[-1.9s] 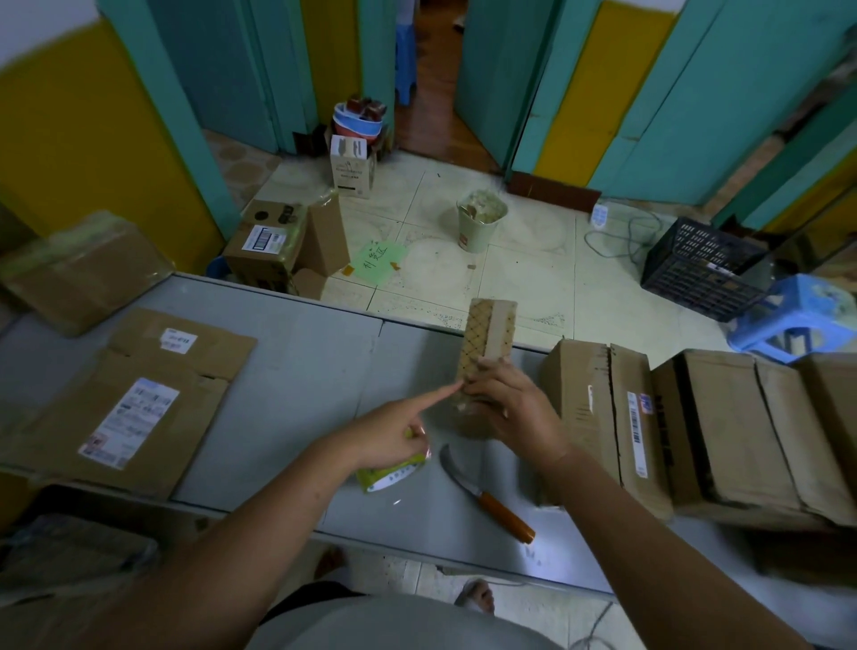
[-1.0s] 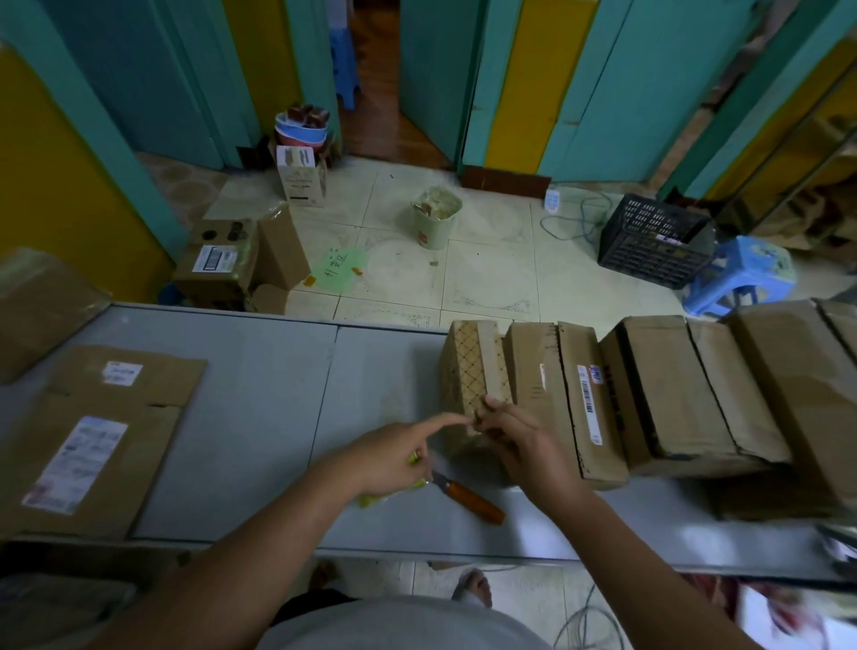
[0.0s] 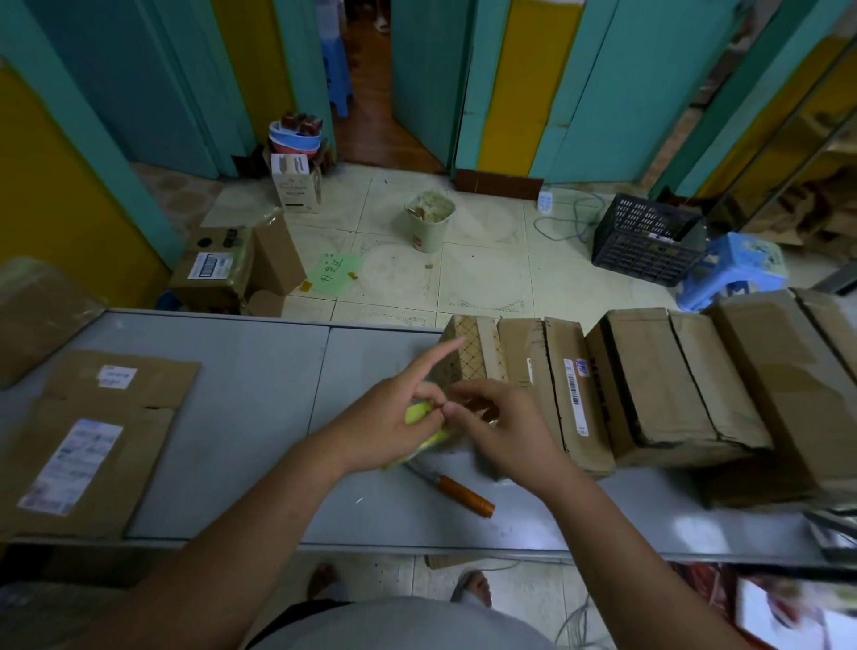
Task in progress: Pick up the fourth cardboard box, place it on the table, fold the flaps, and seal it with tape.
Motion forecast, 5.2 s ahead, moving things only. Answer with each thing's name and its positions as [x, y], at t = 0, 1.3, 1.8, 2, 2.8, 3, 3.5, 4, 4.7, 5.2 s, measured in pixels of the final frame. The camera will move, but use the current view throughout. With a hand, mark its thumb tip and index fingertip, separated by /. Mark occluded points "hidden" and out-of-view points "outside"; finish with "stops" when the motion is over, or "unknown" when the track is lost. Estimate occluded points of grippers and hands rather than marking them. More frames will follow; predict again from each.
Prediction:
small cardboard box with lattice pattern: [473, 359] [473, 359] [473, 359] [473, 359] [473, 359] [473, 359] [465, 379] [463, 379] [452, 381] [451, 377]
roll of clear tape with yellow-green core: [418, 429] [463, 403] [461, 395] [433, 398] [414, 422] [408, 425] [377, 435] [374, 437] [389, 440] [402, 432]
left hand: [454, 410]/[459, 335] [491, 422]/[473, 402] [470, 387]/[464, 405] [459, 391]/[429, 410] [450, 411]/[416, 409] [447, 414]/[448, 395] [417, 416]/[430, 405] [417, 418]/[428, 405] [427, 440]/[425, 428] [431, 431]/[425, 401]
right hand: [447, 405]/[444, 393] [494, 379]/[495, 379] [511, 369]/[505, 373] [529, 362]/[523, 370] [544, 407]/[538, 416] [536, 410]/[531, 417] [511, 415]/[505, 417] [501, 418]/[497, 425] [487, 417]/[496, 419] [495, 421]/[487, 417]

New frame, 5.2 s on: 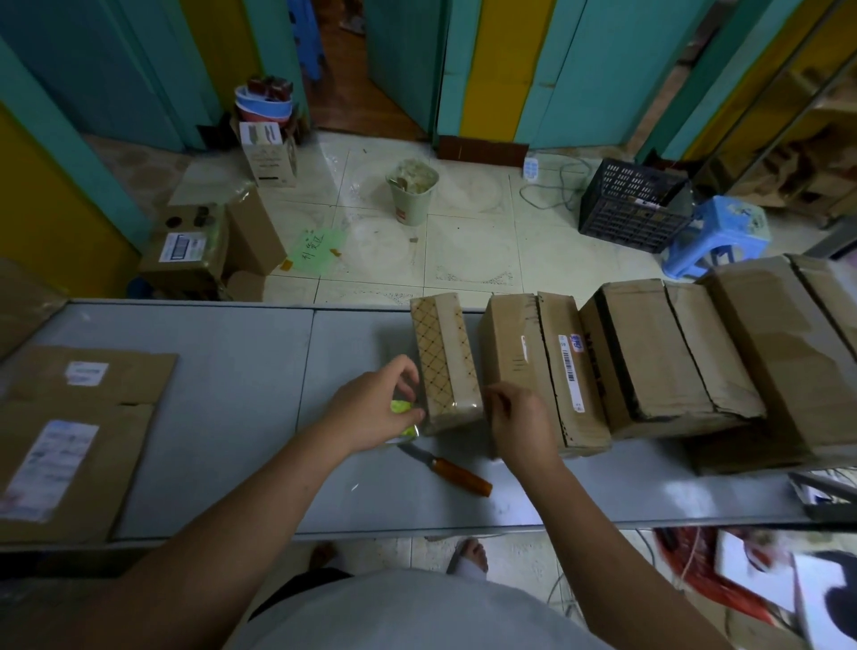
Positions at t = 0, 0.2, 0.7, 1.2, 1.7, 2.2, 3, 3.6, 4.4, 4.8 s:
small cardboard box with lattice pattern: [446, 362] [447, 365] [448, 366] [450, 362] [450, 359] [449, 362] [457, 368] [455, 361] [457, 361] [466, 361]
roll of clear tape with yellow-green core: [396, 418] [398, 418] [391, 414] [391, 417] [392, 414] [392, 414] [393, 411] [380, 399] [327, 413] [327, 413]
curved knife with orange handle: [439, 465] [439, 465] [445, 468] [466, 458] [436, 428] [432, 435] [447, 467] stops
left hand: [426, 416]/[419, 386] [425, 418]/[439, 358] [418, 423]/[443, 358] [422, 424]/[455, 356] [414, 421]/[457, 358] [408, 409]/[447, 351] [406, 407]/[448, 352] [401, 409]/[430, 343] [431, 415]/[424, 390] [445, 419]/[445, 394]
right hand: [491, 402]/[482, 397] [496, 451]/[487, 453] [453, 488]/[451, 474] [476, 476]/[462, 477] [439, 436]/[436, 454] [436, 438]/[439, 467] [454, 474]/[455, 456] [452, 415]/[446, 391] [457, 420]/[450, 392] [466, 421]/[461, 387]

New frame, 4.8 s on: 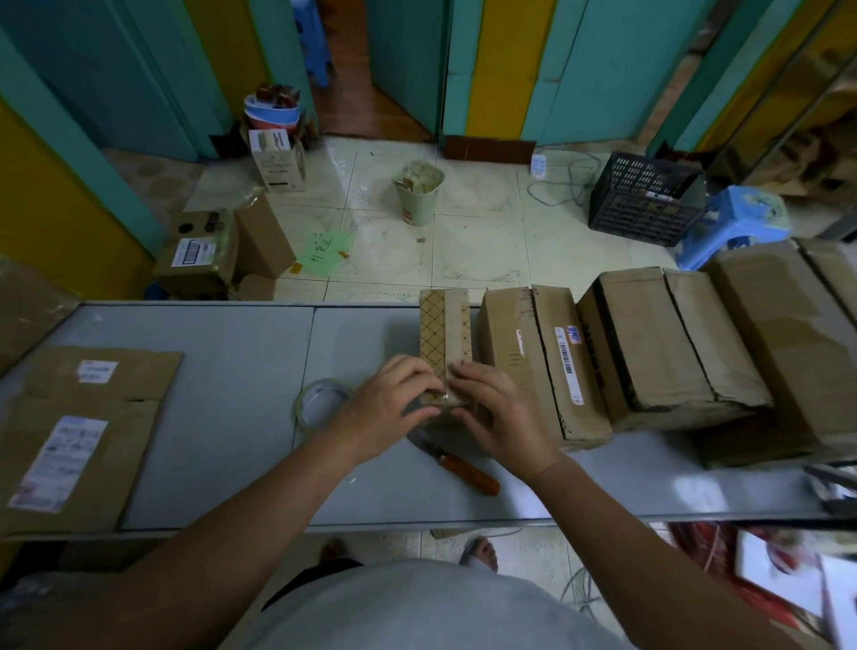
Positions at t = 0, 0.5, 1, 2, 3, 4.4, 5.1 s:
small cardboard box with lattice pattern: [446, 347] [447, 354] [447, 354] [453, 359] [454, 358] [432, 333] [430, 313]
left hand: [437, 410]/[438, 385] [419, 411]/[414, 410] [419, 411]/[414, 410] [412, 407]/[411, 412] [418, 409]/[418, 403] [427, 387]/[414, 308] [449, 346]/[424, 304]
right hand: [459, 413]/[453, 378] [467, 414]/[472, 399] [471, 419]/[471, 406] [469, 432]/[465, 388] [469, 427]/[467, 388] [468, 352]/[477, 292] [439, 362]/[482, 319]

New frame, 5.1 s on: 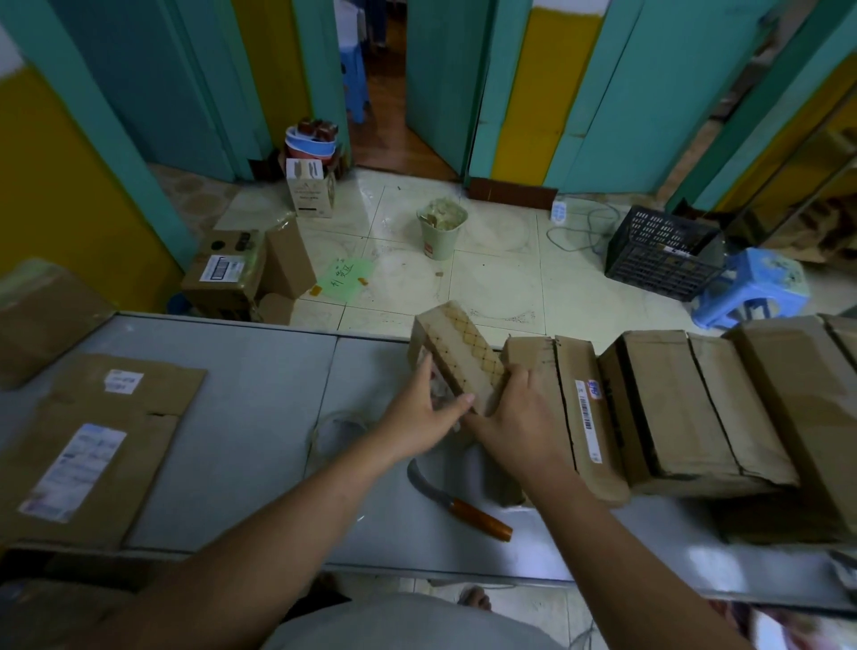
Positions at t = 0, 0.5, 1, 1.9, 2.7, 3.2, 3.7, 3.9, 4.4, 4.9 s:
small cardboard box with lattice pattern: [458, 359] [492, 387] [489, 389] stops
roll of clear tape with yellow-green core: [337, 440] [337, 440] [337, 440] [337, 440] [346, 438] [354, 424] [374, 400] [380, 401] [392, 411] [384, 422]
left hand: [473, 393]/[451, 348] [486, 412]/[472, 359] [481, 408]/[467, 373] [464, 461]/[459, 385] [405, 455]/[391, 425] [379, 464]/[360, 456] [410, 438]/[391, 435] [415, 441]/[401, 435] [430, 447]/[407, 438] [419, 435]/[397, 433]
right hand: [461, 407]/[506, 368] [467, 439]/[525, 388] [466, 440]/[529, 384] [478, 445]/[507, 391] [462, 432]/[483, 381] [419, 418]/[424, 375] [404, 420]/[410, 372] [411, 420]/[418, 384] [438, 399]/[434, 390] [436, 419]/[447, 410]

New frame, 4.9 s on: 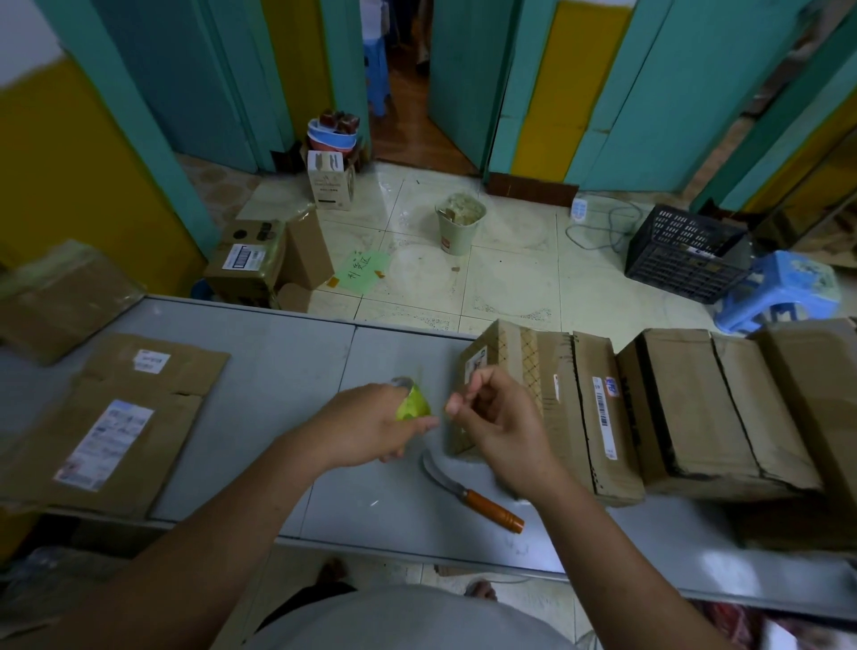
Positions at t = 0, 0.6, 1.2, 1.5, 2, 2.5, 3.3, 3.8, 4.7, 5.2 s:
small cardboard box with lattice pattern: [498, 375] [498, 375] [498, 375] [498, 375] [498, 375] [489, 386] [484, 386] [480, 388] [477, 380] [472, 374]
roll of clear tape with yellow-green core: [406, 403] [420, 410] [404, 401] [414, 403] [463, 438] [421, 434] [406, 428] [403, 435] [417, 445] [442, 460]
left hand: [436, 422]/[413, 420] [433, 414]/[428, 417] [436, 395]/[388, 415] [433, 385]/[400, 409] [490, 420]/[492, 410] [451, 414]/[457, 434] [440, 414]/[458, 420] [431, 419]/[441, 426] [449, 418]/[452, 417] [465, 427]/[466, 426]
right hand: [453, 407]/[464, 398] [462, 390]/[464, 389] [499, 376]/[494, 381] [529, 386]/[523, 393] [561, 424]/[557, 435] [517, 427]/[515, 434] [523, 435]/[514, 437] [508, 430]/[504, 448] [512, 423]/[495, 424] [505, 399]/[512, 394]

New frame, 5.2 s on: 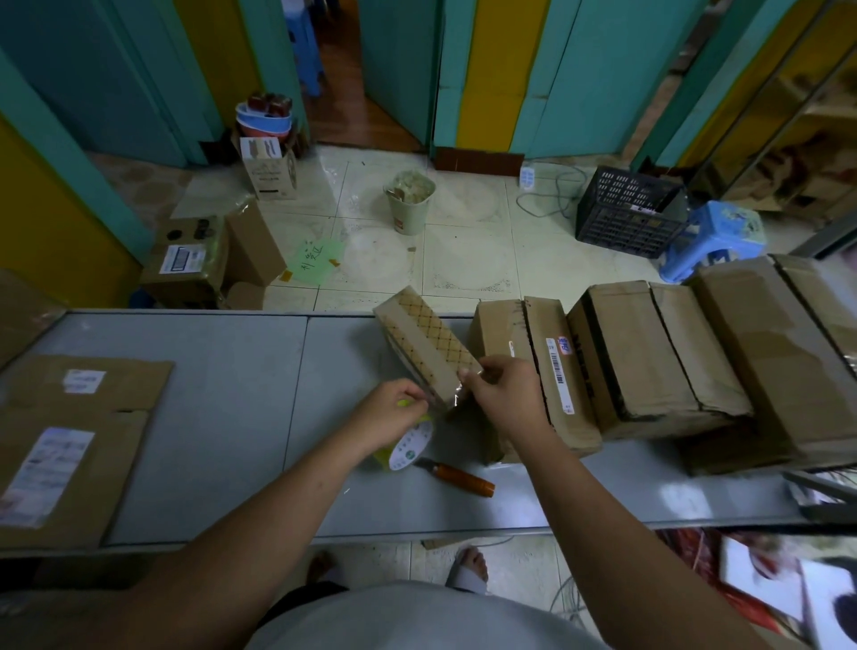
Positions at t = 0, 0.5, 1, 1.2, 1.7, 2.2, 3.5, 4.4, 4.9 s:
small cardboard box with lattice pattern: [427, 350] [431, 345] [407, 345] [411, 346] [412, 346] [414, 345] [411, 346] [411, 345] [398, 339]
roll of clear tape with yellow-green core: [404, 438] [407, 423] [390, 422] [388, 424] [390, 425] [385, 428] [375, 430] [363, 426] [371, 409]
curved knife with orange handle: [438, 469] [438, 469] [438, 469] [438, 469] [441, 466] [479, 442] [423, 406] [436, 458] [435, 460]
left hand: [427, 403]/[428, 401] [432, 396]/[424, 341] [414, 390]/[411, 340] [413, 391]/[410, 340] [413, 392]/[412, 340] [409, 394]/[411, 338] [408, 400]/[405, 338] [399, 407]/[411, 335] [390, 407]/[408, 339]
right hand: [462, 370]/[469, 365] [471, 361]/[470, 364] [444, 363]/[458, 349] [447, 416]/[461, 398] [448, 480]/[446, 464] [488, 464]/[475, 444] [428, 416]/[431, 429] [444, 477]/[436, 453] [410, 382]/[418, 363]

